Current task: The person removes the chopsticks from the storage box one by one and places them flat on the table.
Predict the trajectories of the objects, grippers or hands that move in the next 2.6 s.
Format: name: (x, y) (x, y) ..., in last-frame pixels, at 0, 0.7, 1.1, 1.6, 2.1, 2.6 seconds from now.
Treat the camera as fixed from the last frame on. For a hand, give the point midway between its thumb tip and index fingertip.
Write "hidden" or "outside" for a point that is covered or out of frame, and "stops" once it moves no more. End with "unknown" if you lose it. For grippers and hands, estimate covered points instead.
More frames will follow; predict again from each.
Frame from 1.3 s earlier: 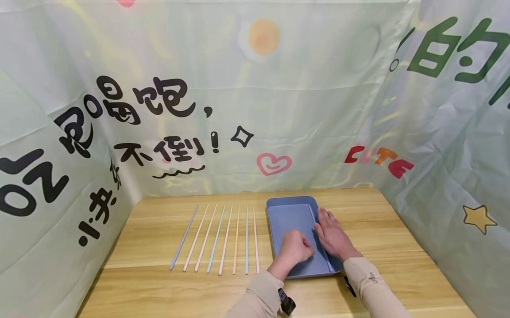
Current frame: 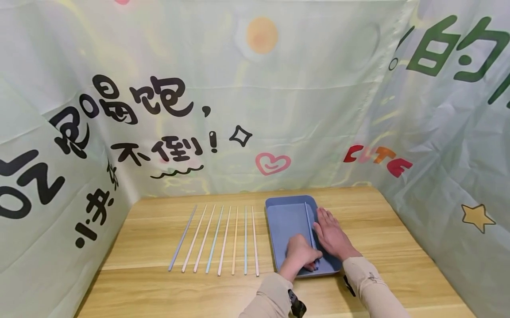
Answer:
light blue chopstick: (311, 233) (301, 221) (278, 220) (232, 225) (194, 228) hidden
left hand: (323, 258) (308, 247) (282, 241) (234, 240) (193, 245) unknown

